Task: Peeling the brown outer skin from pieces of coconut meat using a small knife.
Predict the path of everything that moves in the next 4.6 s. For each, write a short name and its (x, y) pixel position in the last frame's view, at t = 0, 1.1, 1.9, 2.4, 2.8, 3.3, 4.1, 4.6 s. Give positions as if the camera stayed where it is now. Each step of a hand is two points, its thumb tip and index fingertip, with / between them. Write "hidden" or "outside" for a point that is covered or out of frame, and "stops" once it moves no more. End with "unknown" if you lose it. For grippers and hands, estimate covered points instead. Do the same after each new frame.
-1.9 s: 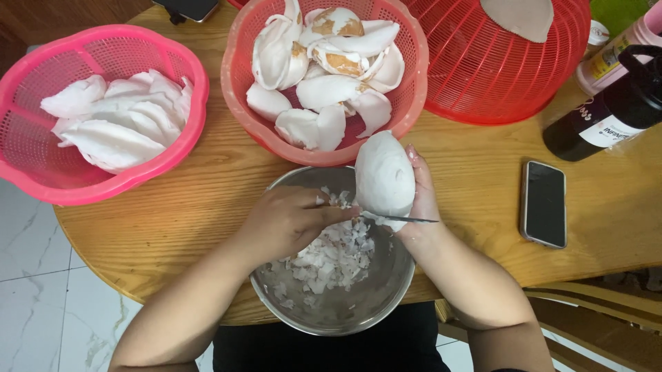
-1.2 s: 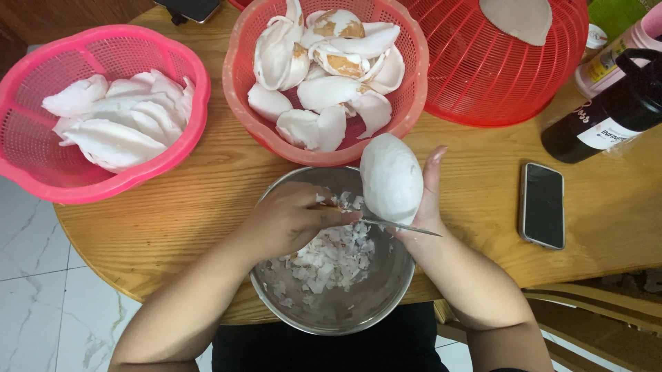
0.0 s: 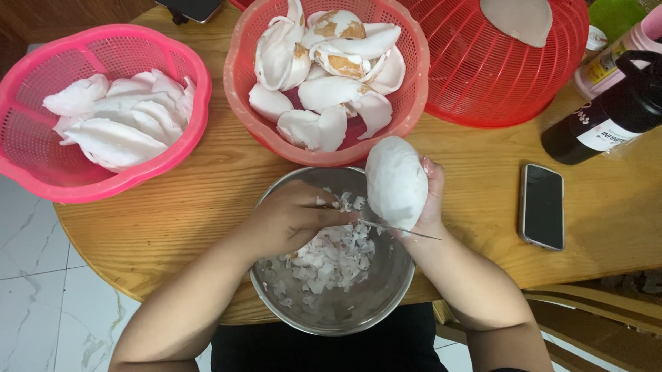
small paring knife: (372, 224) (356, 207) (364, 241) (344, 165) (351, 175) (357, 183) (366, 205) (365, 195)
large rounded white coconut piece: (396, 184) (396, 190) (388, 185) (374, 182) (378, 186) (382, 187) (389, 182) (389, 184)
left hand: (331, 217)/(355, 220) (331, 209)/(348, 197) (335, 230)/(351, 228) (301, 188)/(322, 166) (313, 196)/(330, 174) (319, 200)/(340, 179) (328, 212)/(349, 195) (327, 205)/(349, 189)
right hand: (425, 172)/(391, 160) (432, 185)/(389, 156) (424, 172)/(397, 153) (402, 161)/(374, 149) (393, 172)/(370, 161) (397, 175)/(374, 167) (411, 168)/(382, 162) (408, 171)/(379, 163)

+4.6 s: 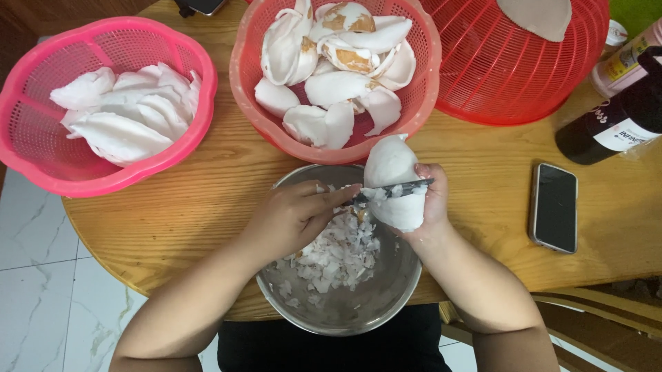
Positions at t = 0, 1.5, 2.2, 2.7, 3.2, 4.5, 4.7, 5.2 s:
small paring knife: (370, 194) (368, 184) (383, 223) (376, 196) (380, 207) (377, 202) (379, 209) (380, 213)
left hand: (331, 204)/(354, 189) (325, 198)/(349, 181) (341, 221)/(369, 215) (336, 207)/(361, 193) (336, 211)/(363, 201) (331, 209)/(356, 199) (335, 210)/(362, 203) (339, 211)/(366, 207)
right hand: (415, 170)/(385, 161) (402, 161)/(376, 158) (410, 159)/(384, 153) (402, 166)/(380, 160) (404, 167)/(382, 163) (408, 165)/(387, 158) (411, 161)/(391, 155) (410, 159)/(392, 155)

